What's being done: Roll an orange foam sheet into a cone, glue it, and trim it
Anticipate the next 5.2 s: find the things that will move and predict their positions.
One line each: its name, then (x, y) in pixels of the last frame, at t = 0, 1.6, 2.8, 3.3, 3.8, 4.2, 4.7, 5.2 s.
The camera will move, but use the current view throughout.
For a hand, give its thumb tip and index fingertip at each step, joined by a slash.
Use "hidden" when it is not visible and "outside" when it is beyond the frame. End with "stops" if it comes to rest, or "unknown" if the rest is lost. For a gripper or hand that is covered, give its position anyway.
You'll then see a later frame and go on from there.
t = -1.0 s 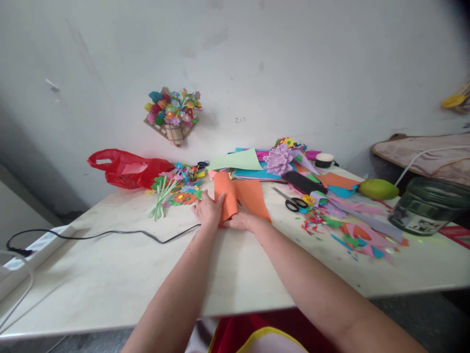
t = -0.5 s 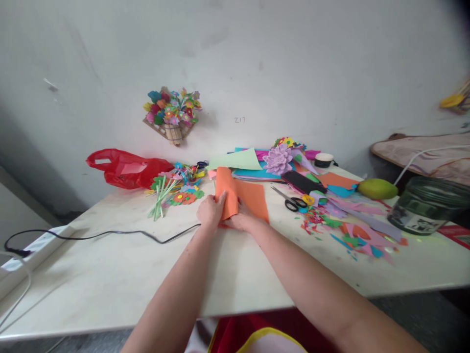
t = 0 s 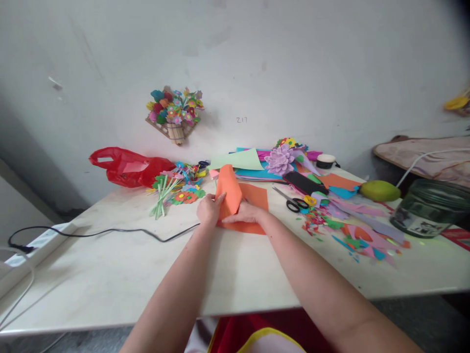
orange foam sheet: (241, 199) (241, 191) (233, 192) (235, 192) (236, 190) (228, 203) stops
left hand: (224, 193)/(218, 199) (225, 192)/(224, 189) (204, 185)/(219, 189) (219, 188)/(221, 189) (209, 181)/(223, 181) (200, 184)/(203, 185) (205, 188)/(201, 197) (205, 189)/(198, 199)

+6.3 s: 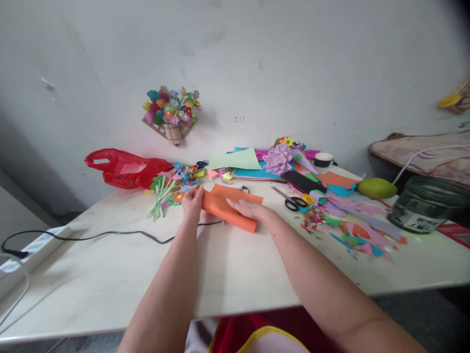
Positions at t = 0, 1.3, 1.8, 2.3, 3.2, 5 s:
orange foam sheet: (229, 206) (227, 201) (229, 196) (232, 177) (234, 179) (231, 166)
left hand: (203, 188)/(201, 194) (195, 183)/(187, 184) (228, 192)/(225, 209) (226, 181)/(227, 183) (227, 191)/(223, 191) (227, 187)/(227, 184)
right hand: (225, 201)/(233, 210) (224, 208)/(227, 203) (226, 197)/(227, 194) (223, 192)/(225, 190) (227, 196)/(226, 197) (229, 194)/(227, 175)

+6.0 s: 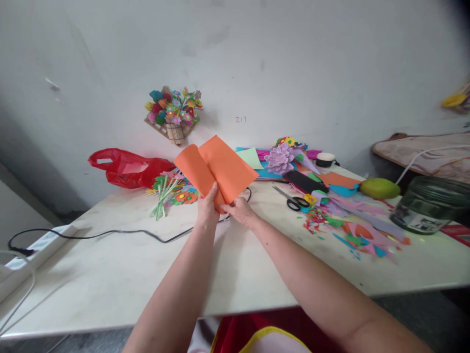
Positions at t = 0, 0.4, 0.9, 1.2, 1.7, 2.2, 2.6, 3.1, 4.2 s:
orange foam sheet: (218, 172) (221, 170) (225, 173) (227, 176) (225, 173) (231, 177) (222, 173) (200, 175) (201, 180)
right hand: (218, 207)/(222, 207) (223, 200)/(222, 205) (224, 204)/(225, 200) (224, 204)/(224, 199) (233, 190)/(234, 187) (253, 178)/(251, 173) (247, 180)/(245, 175) (220, 210)/(217, 212) (220, 213)/(214, 211)

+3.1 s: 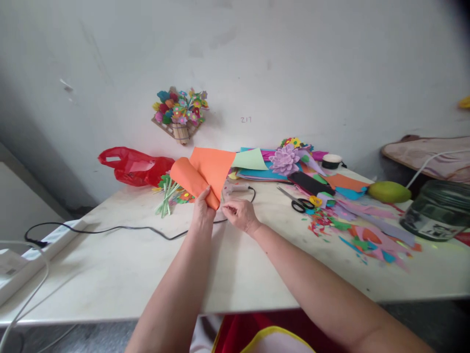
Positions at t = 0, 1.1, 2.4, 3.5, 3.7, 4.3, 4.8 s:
orange foam sheet: (206, 175) (206, 179) (204, 180) (211, 180) (212, 179) (214, 175) (216, 174)

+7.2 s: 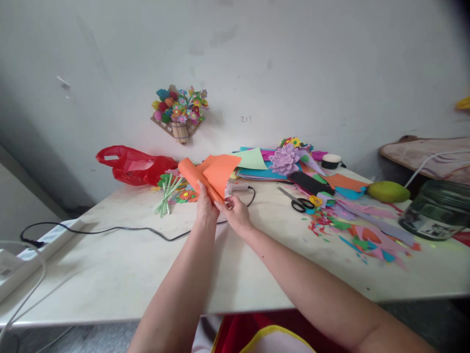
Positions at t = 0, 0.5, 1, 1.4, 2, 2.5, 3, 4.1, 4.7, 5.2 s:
orange foam sheet: (211, 176) (213, 176) (215, 181) (213, 187) (221, 189) (217, 183) (204, 182) (203, 181) (211, 179) (232, 169)
right hand: (219, 203)/(225, 203) (216, 205)/(222, 215) (216, 206)/(219, 212) (222, 209)/(224, 214) (242, 190)/(244, 195) (239, 190)/(239, 197) (239, 188)/(242, 196) (233, 206)/(228, 201) (238, 200)/(230, 197) (252, 187)/(248, 183)

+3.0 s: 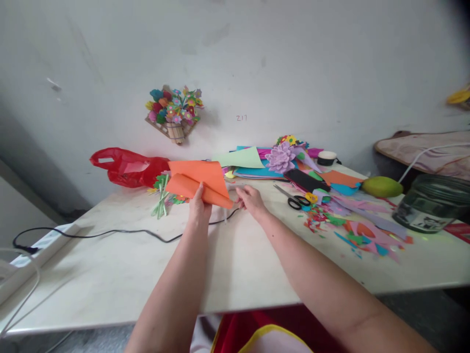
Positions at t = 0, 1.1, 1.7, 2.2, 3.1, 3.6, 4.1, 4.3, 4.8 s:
orange foam sheet: (200, 182) (199, 182) (207, 179) (228, 169) (233, 158) (224, 160) (221, 165) (223, 166) (235, 161)
white hot glue gun: (231, 186) (231, 186) (231, 186) (231, 186) (228, 179) (137, 192) (126, 209) stops
left hand: (203, 185)/(198, 183) (195, 183)/(195, 183) (204, 184)/(206, 182) (221, 179)/(224, 181) (225, 188)/(223, 186) (140, 198)/(134, 201) (132, 203)/(114, 205) (174, 177)/(170, 176) (218, 195)/(221, 192)
right hand: (235, 188)/(238, 195) (229, 205)/(224, 201) (234, 200)/(227, 197) (248, 186)/(244, 182) (249, 173)/(244, 170) (241, 175)/(237, 172) (238, 178)/(235, 176) (242, 178)/(238, 174) (253, 174)/(248, 170)

